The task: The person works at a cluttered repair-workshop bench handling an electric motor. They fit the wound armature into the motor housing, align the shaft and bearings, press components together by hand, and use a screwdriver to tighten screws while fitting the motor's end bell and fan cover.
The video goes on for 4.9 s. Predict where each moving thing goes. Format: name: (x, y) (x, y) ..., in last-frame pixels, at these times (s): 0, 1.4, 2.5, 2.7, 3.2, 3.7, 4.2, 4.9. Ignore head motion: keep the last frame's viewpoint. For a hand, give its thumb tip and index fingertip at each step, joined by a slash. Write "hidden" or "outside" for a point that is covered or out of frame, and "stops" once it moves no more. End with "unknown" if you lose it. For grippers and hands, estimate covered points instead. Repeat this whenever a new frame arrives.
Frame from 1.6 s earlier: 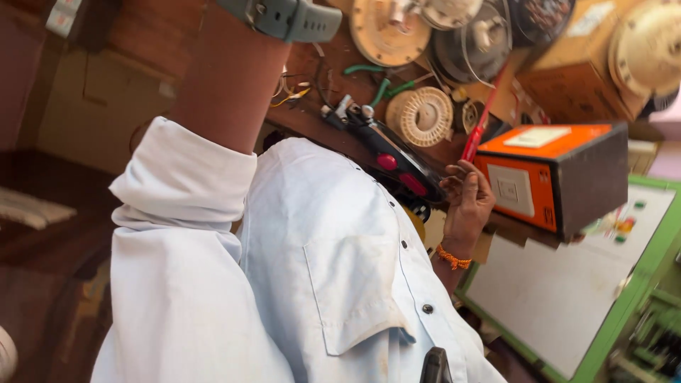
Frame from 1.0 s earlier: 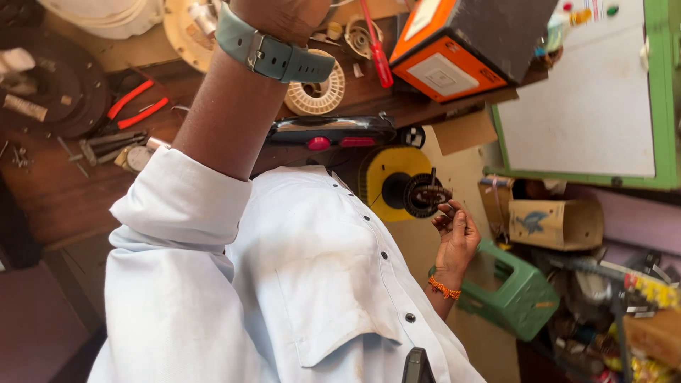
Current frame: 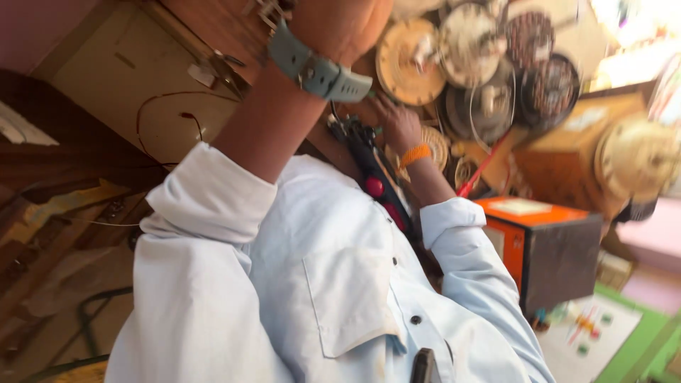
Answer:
electric motor with copper windings and brass-coloured end bell: hidden outside outside (567, 4) (598, 11) (594, 39) (598, 93) (638, 107)
green-handled pliers: (371, 95) (597, 109) outside outside outside (518, 115) (388, 103) (388, 103)
right hand: (383, 117)/(370, 86) (587, 130)/(580, 116) outside (646, 96)/(643, 91) outside (422, 145)/(422, 141) (656, 154)/(649, 75) (584, 148)/outside

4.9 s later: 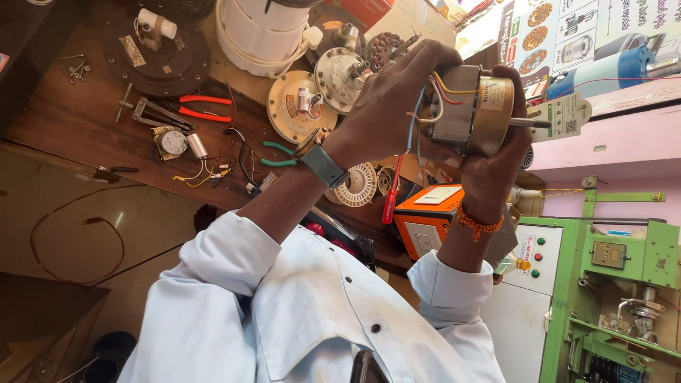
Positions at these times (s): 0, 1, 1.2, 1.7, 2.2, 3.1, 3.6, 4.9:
electric motor with copper windings and brass-coloured end bell: (470, 110) (501, 128) (504, 134) (500, 138) (476, 132) (479, 115) (461, 95) (445, 154)
left hand: (457, 158)/(456, 63) (490, 178)/(488, 71) (486, 182)/(489, 78) (488, 189)/(482, 87) (470, 177)/(458, 85) (474, 158)/(454, 67) (466, 121)/(427, 54) (444, 134)/(432, 143)
right hand: (451, 147)/(497, 78) (518, 191)/(532, 94) (518, 198)/(538, 111) (521, 185)/(529, 120) (493, 194)/(504, 120) (489, 167)/(488, 112) (497, 124)/(475, 90) (431, 188)/(482, 134)

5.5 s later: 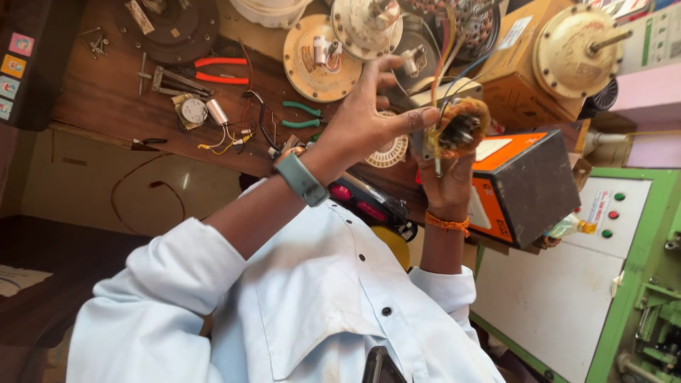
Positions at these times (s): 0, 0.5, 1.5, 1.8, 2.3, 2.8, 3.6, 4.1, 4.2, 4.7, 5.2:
electric motor with copper windings and brass-coloured end bell: (452, 126) (438, 144) (407, 140) (394, 137) (389, 139) (387, 133) (392, 134) (389, 138) (391, 135) (393, 134) (407, 140)
left hand: (435, 120)/(402, 67) (413, 114)/(422, 123) (376, 116)/(372, 125) (392, 132)/(377, 121) (387, 138)/(372, 118) (383, 134)/(371, 125) (364, 132)/(358, 127) (361, 130)/(355, 125) (359, 128)/(354, 123) (373, 137)/(375, 129) (381, 144)/(382, 139)
right hand: (471, 147)/(454, 111) (463, 167)/(439, 138) (436, 144)/(409, 140) (418, 139)/(401, 133) (408, 137)/(410, 124) (403, 146)/(415, 121) (367, 144)/(405, 108) (367, 151)/(402, 112) (369, 153)/(404, 111) (382, 157)/(412, 110) (391, 157)/(419, 122)

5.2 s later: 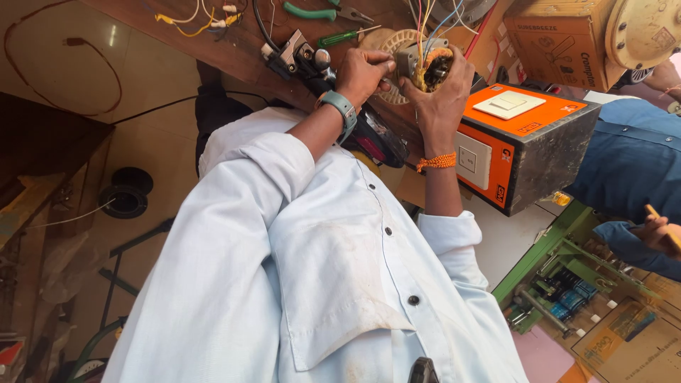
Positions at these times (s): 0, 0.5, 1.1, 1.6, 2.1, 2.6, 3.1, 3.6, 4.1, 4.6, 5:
electric motor with copper windings and brass-coloured end bell: (428, 65) (436, 71) (429, 73) (427, 73) (407, 66) (380, 67) (372, 71) (376, 72) (370, 72) (375, 83) (379, 95)
left hand: (396, 61)/(397, 55) (408, 64)/(410, 56) (400, 63)/(404, 58) (411, 72)/(404, 59) (456, 16)/(446, 5) (407, 41)/(389, 24) (385, 44)/(366, 40) (377, 89)/(413, 26) (354, 95)/(403, 48) (379, 26)/(364, 18) (382, 69)/(364, 59)
right hand: (403, 82)/(450, 45) (414, 89)/(459, 51) (409, 97)/(454, 53) (405, 101)/(455, 50) (377, 99)/(441, 54) (356, 97)/(410, 63) (366, 114)/(415, 74) (397, 101)/(405, 91) (406, 103)/(405, 96) (414, 128)/(407, 122) (395, 128)/(425, 101)

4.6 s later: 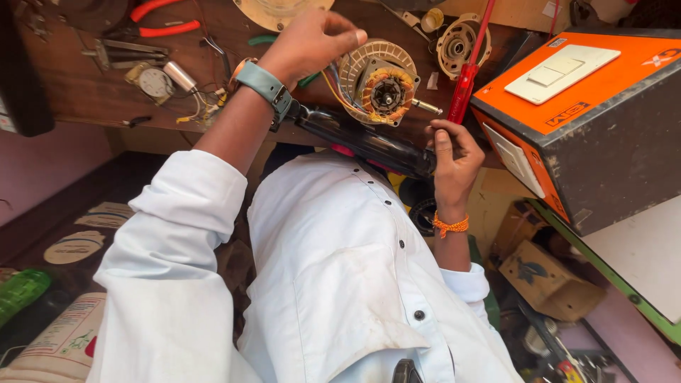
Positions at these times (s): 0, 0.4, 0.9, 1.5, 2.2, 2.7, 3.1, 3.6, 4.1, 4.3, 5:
electric motor with copper windings and brass-coloured end bell: (384, 91) (392, 103) (393, 103) (400, 102) (416, 98) (422, 87) (426, 84) (405, 84) (403, 78) (404, 77) (411, 72)
left hand: (364, 36)/(356, 29) (378, 80)/(369, 70) (372, 86)/(379, 70) (372, 89)/(384, 69) (386, 83)/(397, 65) (389, 72)/(395, 59) (400, 63)/(401, 51) (382, 79)/(383, 53) (381, 94)/(365, 73) (375, 91)/(365, 65) (397, 71)/(393, 32)
right hand: (439, 130)/(432, 124) (404, 142)/(445, 95) (377, 141)/(429, 69) (385, 134)/(418, 70) (408, 134)/(430, 69) (396, 131)/(427, 48) (408, 119)/(428, 49) (423, 93)/(429, 80) (433, 79)/(437, 72) (425, 75)/(449, 73) (420, 87)/(455, 80)

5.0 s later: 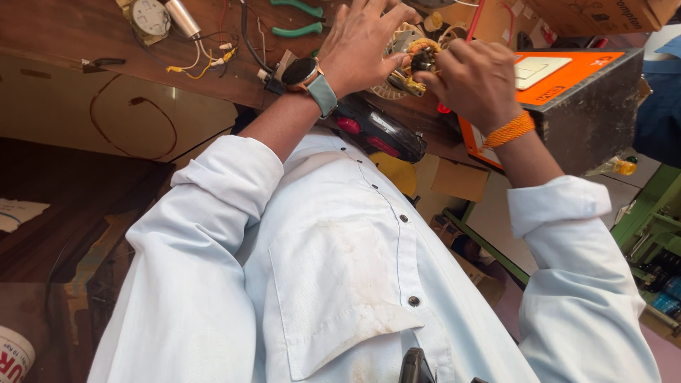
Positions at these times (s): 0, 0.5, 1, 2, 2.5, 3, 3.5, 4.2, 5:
electric motor with copper windings and brass-coloured end bell: (416, 60) (418, 64) (411, 61) (411, 61) (411, 59) (410, 61) (410, 65) (367, 62) (359, 60)
left hand: (404, 57)/(409, 20) (390, 76)/(407, 47) (365, 59)/(366, 45) outside (380, 59)/(381, 56) (333, 10)/(327, 9) (393, 90)/(432, 24) (359, 81)/(402, 35) (342, 82)/(395, 43)
right hand: (421, 74)/(451, 72) (458, 61)/(466, 68) (471, 71)/(465, 81) (460, 106)/(448, 112) (479, 100)/(464, 107) (461, 112)/(451, 118) (446, 92)/(450, 83) (413, 82)/(401, 86) (390, 92)/(380, 100)

